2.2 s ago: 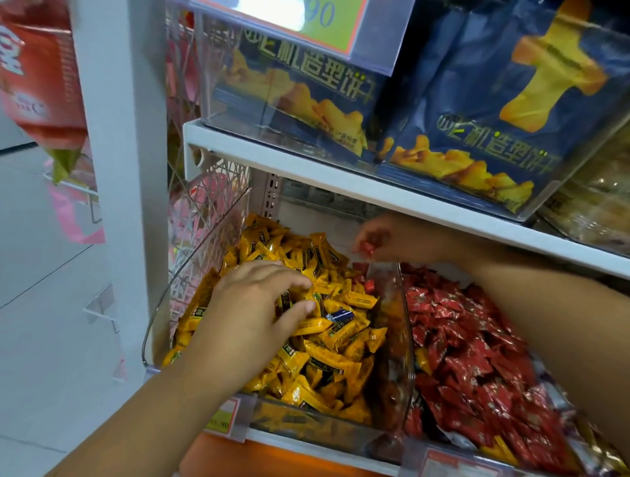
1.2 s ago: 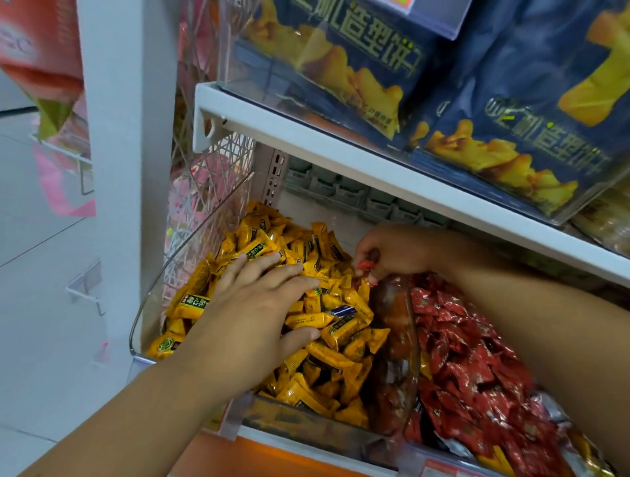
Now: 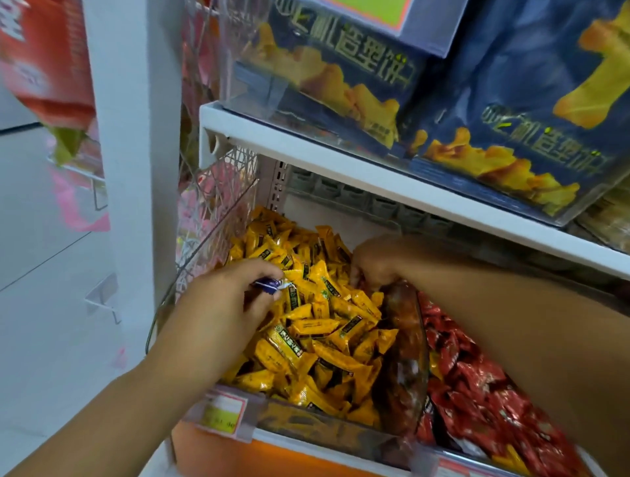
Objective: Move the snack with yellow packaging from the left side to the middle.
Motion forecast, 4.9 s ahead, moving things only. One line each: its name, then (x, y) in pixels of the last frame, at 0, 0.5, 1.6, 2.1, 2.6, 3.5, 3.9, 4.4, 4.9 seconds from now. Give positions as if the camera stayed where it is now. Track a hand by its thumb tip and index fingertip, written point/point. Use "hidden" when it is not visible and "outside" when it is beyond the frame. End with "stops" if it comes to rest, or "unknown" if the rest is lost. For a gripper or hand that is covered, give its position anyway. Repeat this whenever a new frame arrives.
dark blue and white wrapped candy: (270, 285) (274, 289) (236, 294) (195, 308) (184, 316) (180, 313) (188, 308) (206, 319) (264, 303)
red wrapped candy: hidden hidden hidden hidden (213, 277) (227, 276) (234, 273) (303, 283) (352, 316)
white and blue wrapped candy: hidden hidden hidden hidden hidden hidden hidden (297, 283) (312, 307)
left hand: (276, 292)/(291, 272) (283, 294)/(293, 282) (247, 294)/(256, 288) (210, 309)/(218, 311) (202, 311)/(208, 316) (202, 312)/(209, 314) (209, 307)/(212, 311) (232, 319)/(234, 324) (274, 306)/(294, 280)
right hand: (368, 285)/(347, 285) (362, 266)/(357, 263) (280, 268)/(274, 259) (228, 245)/(237, 243) (306, 274)/(310, 274) (235, 285)/(226, 269) (243, 277)/(231, 264) (307, 293)/(288, 260) (326, 318)/(318, 284)

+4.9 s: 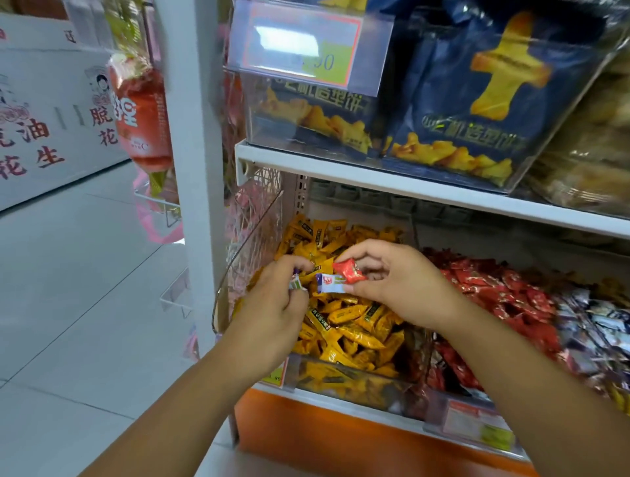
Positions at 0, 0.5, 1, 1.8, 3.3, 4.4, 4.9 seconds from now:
dark blue and white wrapped candy: (294, 282) (294, 280) (271, 291) hidden (245, 304) hidden (223, 302)
red wrapped candy: (348, 270) (457, 246) hidden hidden hidden hidden hidden
white and blue wrapped candy: (332, 283) (274, 284) (258, 297) hidden hidden hidden hidden
left hand: (302, 284)/(316, 263) (296, 276)/(289, 282) (279, 291)/(287, 283) (235, 316)/(250, 313) (264, 296)/(273, 282) (255, 300)/(265, 288) (247, 295)/(259, 284)
right hand: (345, 292)/(335, 265) (441, 256)/(440, 238) (426, 273)/(437, 249) (286, 293)/(278, 284) (308, 264)/(315, 262) (298, 258)/(291, 256) (294, 274)/(284, 268)

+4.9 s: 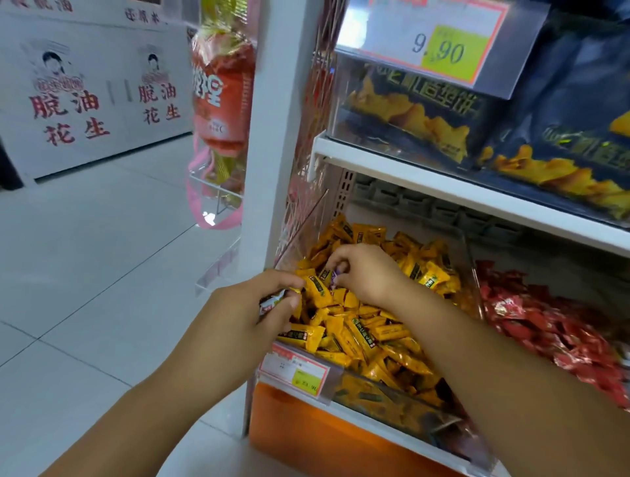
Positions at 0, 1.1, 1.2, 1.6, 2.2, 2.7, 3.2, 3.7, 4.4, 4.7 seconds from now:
purple and white wrapped candy: (335, 276) (270, 302) (269, 299) (263, 302) (256, 303) stops
left hand: (297, 297)/(311, 288) (281, 316)/(260, 330) (278, 314)/(259, 326) (275, 313)/(280, 295) (268, 316)/(276, 306) (261, 314)/(265, 316) (265, 309)/(268, 313) (263, 311)/(265, 316) (258, 308)/(260, 315) (264, 312)/(265, 319)
right hand: (334, 277)/(325, 270) (289, 315)/(284, 300) (322, 289)/(320, 273) (313, 306)/(298, 280) (305, 305)/(296, 290) (323, 281)/(314, 263) (303, 340)/(276, 319) (319, 326)/(298, 300) (309, 308)/(298, 300) (330, 317)/(306, 282)

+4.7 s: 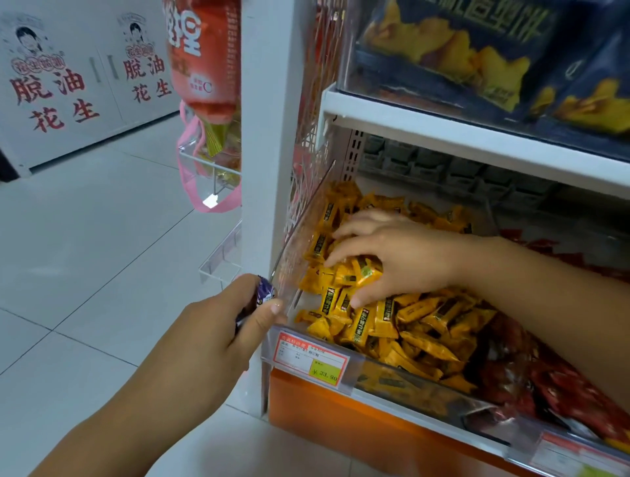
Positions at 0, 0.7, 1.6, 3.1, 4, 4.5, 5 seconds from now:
purple and white wrapped candy: (262, 292) (277, 293) (309, 304) (346, 279) (347, 285) (329, 272) (318, 269)
left hand: (275, 305)/(277, 309) (291, 304)/(298, 306) (327, 318)/(326, 319) (367, 287)/(359, 296) (360, 297)/(349, 295) (344, 283)/(338, 282) (333, 277)/(332, 286)
right hand: (347, 301)/(319, 264) (326, 272)/(318, 235) (394, 266)/(385, 241) (384, 227)/(386, 216) (440, 250)/(404, 209) (343, 182)/(333, 184) (400, 244)/(379, 231)

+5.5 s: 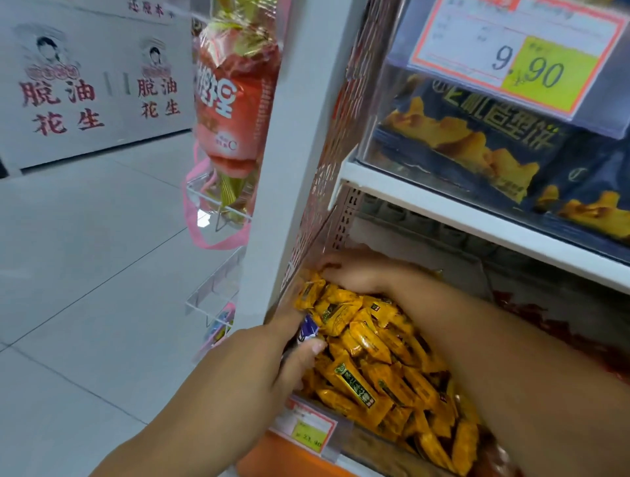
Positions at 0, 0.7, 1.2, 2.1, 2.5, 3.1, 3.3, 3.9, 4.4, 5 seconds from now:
purple and white wrapped candy: (307, 329) (303, 330) (297, 325) (301, 325) (310, 323) (375, 346) (514, 399) hidden hidden hidden
left hand: (316, 332)/(307, 341) (322, 345)/(314, 344) (311, 334)/(307, 341) (322, 334)/(310, 343) (329, 337)/(317, 343) (397, 367)/(383, 359) (552, 433)/(520, 424) outside (521, 313)/(502, 311) (443, 313)/(441, 308)
right hand: (318, 270)/(316, 274) (313, 270)/(314, 273) (371, 304)/(370, 311) (346, 283)/(335, 251) (398, 328)/(401, 277) (557, 341)/(529, 317) outside/(624, 415) outside outside (502, 421)/(482, 364)

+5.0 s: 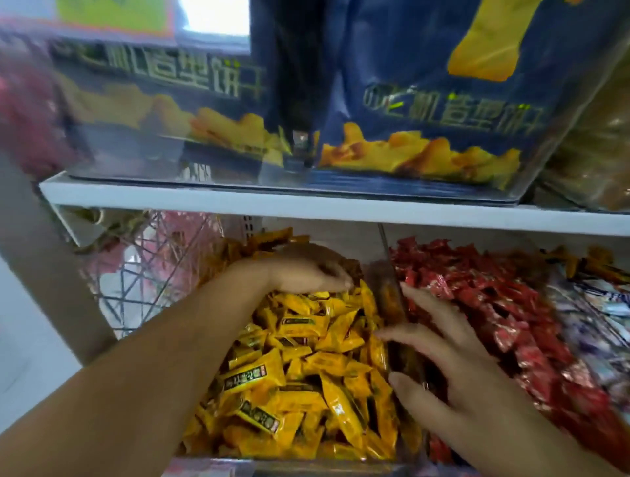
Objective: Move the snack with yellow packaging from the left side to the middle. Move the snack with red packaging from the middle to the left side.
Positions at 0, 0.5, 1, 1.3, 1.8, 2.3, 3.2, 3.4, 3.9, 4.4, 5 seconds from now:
red wrapped candy: hidden hidden (361, 270) (353, 235) hidden hidden hidden hidden hidden hidden hidden
yellow wrapped candy: (418, 343) (418, 343) (418, 343) (418, 343) (418, 343) (418, 343) (418, 343) (418, 343) (439, 292) hidden hidden
left hand: (353, 280)/(355, 273) (363, 271)/(365, 261) (366, 268)/(368, 267) (352, 226)/(358, 235) (438, 280)/(430, 251) (368, 359)/(348, 306) (474, 441)/(441, 328) (462, 433)/(442, 327) (447, 439)/(449, 343) (440, 456)/(446, 350) (442, 466)/(451, 354)
right hand: (391, 389)/(369, 332) (393, 388)/(368, 343) (391, 383)/(370, 340) (433, 363)/(403, 310) (538, 391)/(504, 365) (483, 398)/(448, 370) (458, 350)/(446, 335) (426, 371)/(423, 321) (473, 302)/(474, 318) (420, 426)/(409, 389) (402, 372)/(396, 331)

